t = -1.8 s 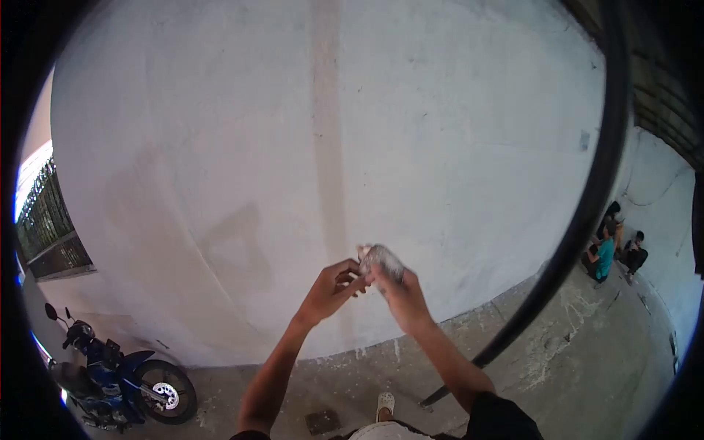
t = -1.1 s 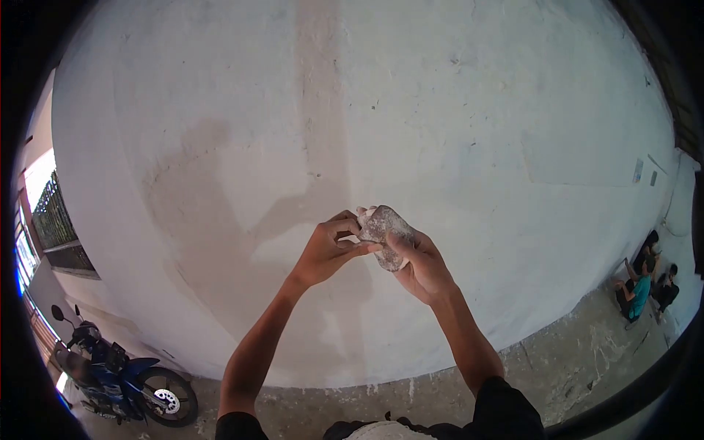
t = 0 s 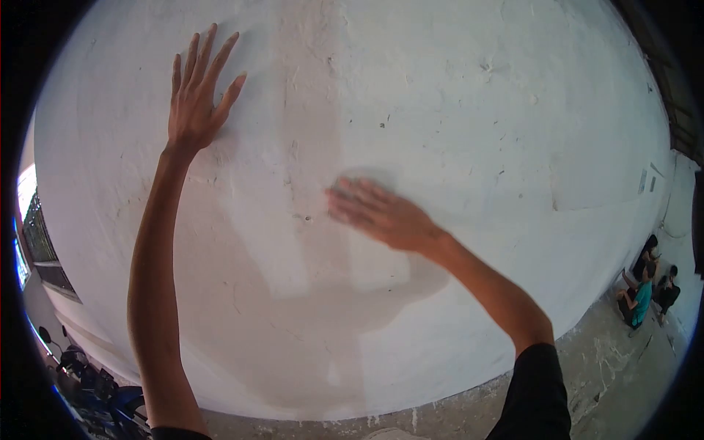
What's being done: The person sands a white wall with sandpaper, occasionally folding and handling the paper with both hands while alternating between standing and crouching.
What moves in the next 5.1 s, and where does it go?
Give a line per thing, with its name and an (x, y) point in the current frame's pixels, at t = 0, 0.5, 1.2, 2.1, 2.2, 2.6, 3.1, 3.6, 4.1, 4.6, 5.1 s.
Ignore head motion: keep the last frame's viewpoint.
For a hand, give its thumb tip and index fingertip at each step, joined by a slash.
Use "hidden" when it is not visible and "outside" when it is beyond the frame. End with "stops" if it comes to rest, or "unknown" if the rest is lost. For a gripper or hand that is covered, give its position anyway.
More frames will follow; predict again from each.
worn grey sandpaper pieces: (362, 192) (342, 201) (381, 100) (358, 120) (333, 194) (371, 247) (415, 214) (437, 204) (451, 210) (415, 244) (475, 227)
right hand: (363, 218)/(334, 201) (346, 224)/(318, 212) (379, 137)/(349, 115) (356, 151)/(329, 124) (340, 215)/(310, 202) (374, 268)/(345, 264) (418, 235)/(397, 222) (427, 230)/(418, 206) (439, 233)/(437, 209) (401, 271)/(395, 247) (467, 243)/(469, 228)

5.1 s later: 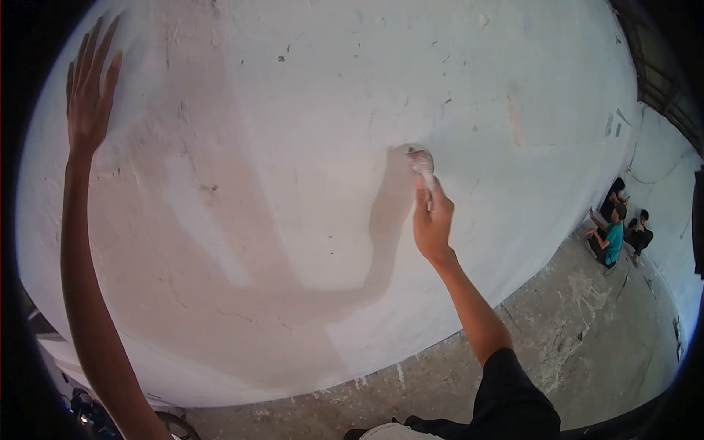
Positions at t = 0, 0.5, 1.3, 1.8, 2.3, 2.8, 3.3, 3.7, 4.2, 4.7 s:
worn grey sandpaper pieces: (421, 167) (448, 197) (451, 199) (436, 153) (435, 157) (432, 156) (431, 153) (429, 150) (428, 152) (427, 158)
right hand: (413, 187)/(414, 169) (474, 184)/(455, 177) (459, 190)/(450, 181) (419, 166)/(422, 152) (424, 164)/(431, 151) (417, 165)/(424, 158) (418, 161)/(423, 153) (421, 156)/(425, 152) (423, 157)/(422, 155) (401, 170)/(414, 151)

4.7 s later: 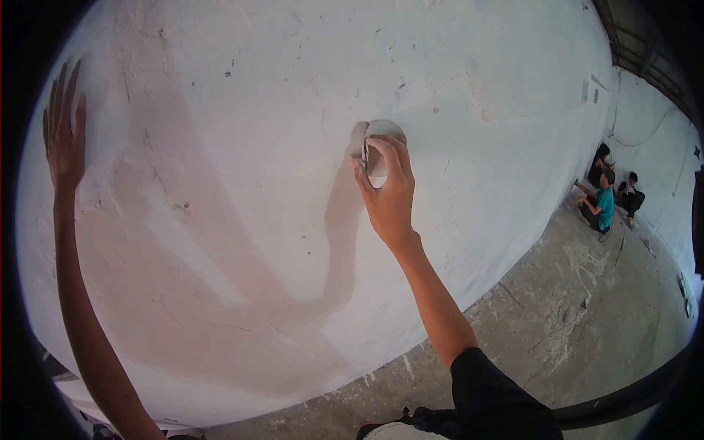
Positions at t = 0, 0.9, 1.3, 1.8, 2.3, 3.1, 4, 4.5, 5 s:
worn grey sandpaper pieces: (384, 146) (329, 220) (333, 313) (346, 322) (350, 324) (359, 339) (342, 363) (347, 368) (348, 356)
right hand: (361, 161)/(370, 141) (344, 266)/(333, 247) (353, 342)/(346, 331) (370, 340)/(361, 331) (361, 349)/(350, 333) (370, 346)/(369, 322) (358, 368)/(342, 333) (363, 362)/(356, 347) (365, 354)/(365, 350)

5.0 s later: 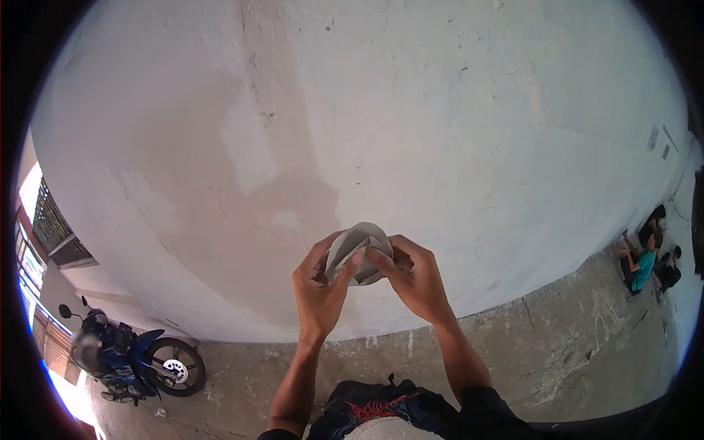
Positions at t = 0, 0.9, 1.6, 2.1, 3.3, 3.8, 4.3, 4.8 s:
worn grey sandpaper pieces: (360, 253) (364, 255) (366, 266) (392, 269) (351, 295) (361, 298) (364, 305) (375, 296)
left hand: (355, 254)/(345, 236) (355, 266)/(338, 250) (335, 268)/(331, 269) (338, 266)/(335, 262) (322, 255)/(336, 284) (331, 267)/(337, 298) (334, 279)/(343, 301) (362, 290)/(361, 283)
right hand: (373, 253)/(375, 256) (381, 255)/(386, 237) (396, 242)/(389, 246) (419, 240)/(416, 241) (359, 282)/(361, 273) (369, 282)/(373, 259) (370, 289)/(374, 262) (385, 275)/(390, 257)

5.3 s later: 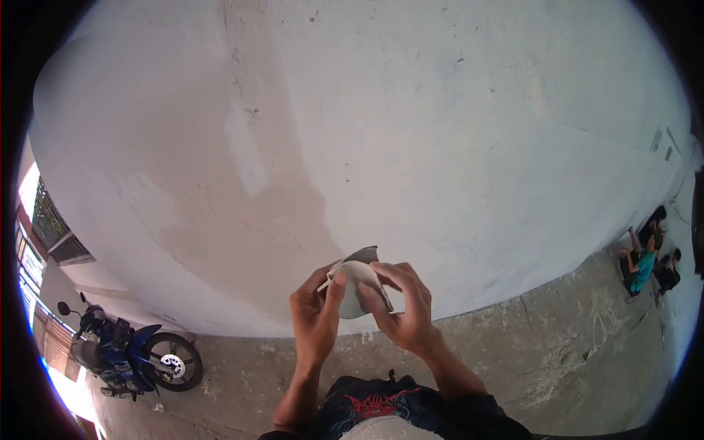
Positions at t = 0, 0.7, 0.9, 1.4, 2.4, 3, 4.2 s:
worn grey sandpaper pieces: (356, 284) (404, 275) (400, 272) (297, 276) (152, 107) (177, 194) (212, 227)
left hand: (341, 275)/(343, 262) (389, 269)/(385, 267) (380, 263)/(380, 266) (274, 266)/(282, 279) (152, 312)/(166, 309) (153, 326)/(163, 322) (170, 348)/(176, 347)
right hand: (368, 288)/(377, 262) (410, 268)/(419, 253) (412, 259)/(425, 247) (314, 298)/(297, 273) (166, 121)/(139, 114) (184, 200)/(167, 197) (215, 237)/(202, 231)

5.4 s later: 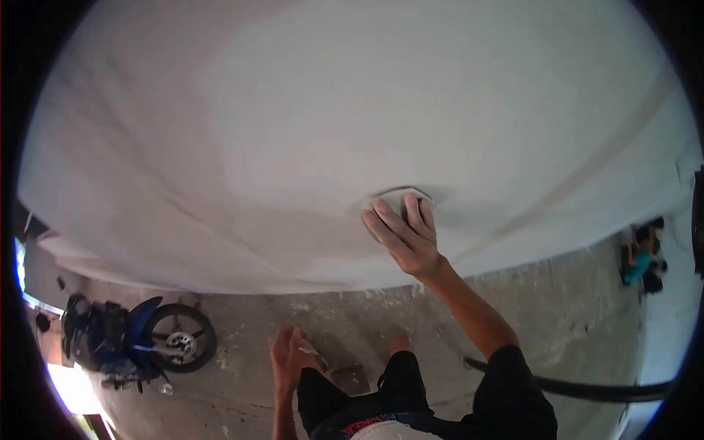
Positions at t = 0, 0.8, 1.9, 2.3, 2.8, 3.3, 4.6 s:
worn grey sandpaper pieces: (399, 213) (361, 270) (362, 267) (346, 284) (340, 300) (334, 306) (331, 304)
left hand: (294, 332)/(301, 329) (325, 294)/(323, 287) (320, 306)/(320, 307) (331, 298)/(330, 293) (332, 300)/(328, 289) (326, 305)/(321, 298) (327, 302)/(321, 296)
right hand: (376, 226)/(367, 213) (356, 275)/(350, 273) (361, 268)/(350, 271) (348, 291)/(339, 286) (343, 303)/(340, 289) (335, 310)/(335, 300) (334, 303)/(329, 300)

